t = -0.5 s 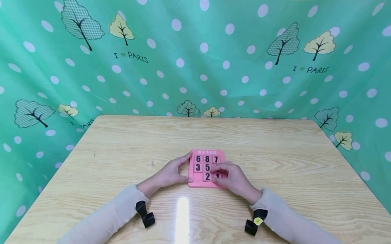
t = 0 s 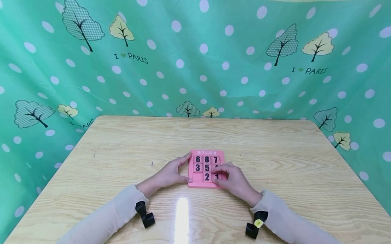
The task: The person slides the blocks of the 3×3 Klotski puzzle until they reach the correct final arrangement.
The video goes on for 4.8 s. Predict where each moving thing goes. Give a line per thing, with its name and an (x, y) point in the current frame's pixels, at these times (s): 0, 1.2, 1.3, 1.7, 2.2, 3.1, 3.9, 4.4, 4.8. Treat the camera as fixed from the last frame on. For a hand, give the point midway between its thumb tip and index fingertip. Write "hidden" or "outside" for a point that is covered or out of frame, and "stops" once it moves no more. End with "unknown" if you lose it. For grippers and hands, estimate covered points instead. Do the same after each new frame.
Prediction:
pink number 2 tile: (207, 178) (203, 177) (203, 177) (201, 177) (197, 177) stops
right hand: (210, 178) (206, 179) (206, 179) (203, 179) (199, 178) (213, 179) (220, 179) stops

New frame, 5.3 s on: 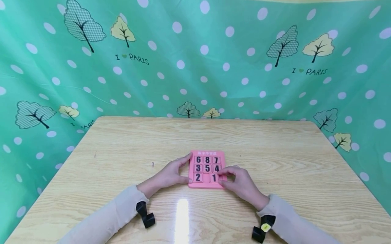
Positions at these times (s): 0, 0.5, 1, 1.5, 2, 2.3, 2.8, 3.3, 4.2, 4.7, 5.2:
pink number 4 tile: (217, 169) (217, 169) (217, 169) (217, 169) (217, 169) (217, 170) (217, 172) (217, 175) stops
right hand: (217, 180) (211, 180) (211, 179) (219, 171) (219, 170) (220, 171) (219, 174) (220, 177) (220, 179) (219, 172) (218, 164)

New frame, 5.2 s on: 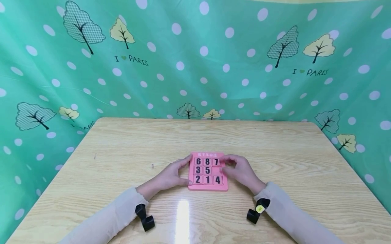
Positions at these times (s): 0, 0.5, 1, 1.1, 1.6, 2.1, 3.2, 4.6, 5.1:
pink number 7 tile: (216, 162) (216, 162) (216, 163) (216, 163) (216, 164) (216, 166) (217, 171) stops
right hand: (218, 166) (218, 164) (218, 164) (218, 164) (218, 165) (219, 167) (218, 169) (200, 162) (200, 162)

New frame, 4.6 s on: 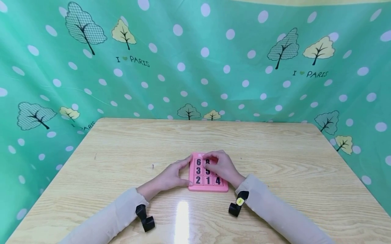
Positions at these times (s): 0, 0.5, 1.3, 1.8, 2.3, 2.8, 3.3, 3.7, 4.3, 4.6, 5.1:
pink number 8 tile: (208, 163) (207, 163) (211, 163) (216, 163) stops
right hand: (200, 163) (200, 163) (205, 163) (210, 163) (209, 162) (200, 163) (195, 162) (193, 162) (192, 162) (192, 162) (196, 163)

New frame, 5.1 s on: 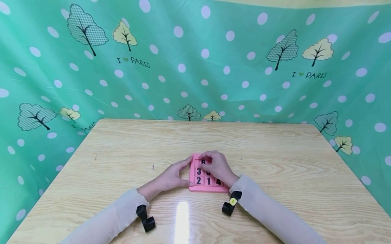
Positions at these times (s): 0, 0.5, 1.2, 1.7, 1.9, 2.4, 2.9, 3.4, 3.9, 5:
pink number 3 tile: (199, 171) (199, 171) (199, 171) (199, 171) (199, 171) (199, 172) (199, 171) (199, 168) (198, 164) (199, 163)
right hand: (196, 163) (201, 163) (200, 167) (199, 172) (199, 173) (200, 173) (200, 172) (199, 169) (199, 165) (199, 173)

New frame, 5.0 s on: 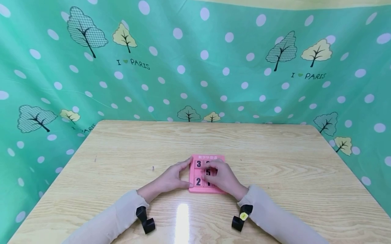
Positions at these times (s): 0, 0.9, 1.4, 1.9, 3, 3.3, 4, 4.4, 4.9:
pink number 2 tile: (199, 182) (198, 182) (198, 180) (198, 175) stops
right hand: (199, 174) (200, 183) (200, 182) (200, 177) (205, 178) (210, 182) (211, 184) (210, 184) (205, 184)

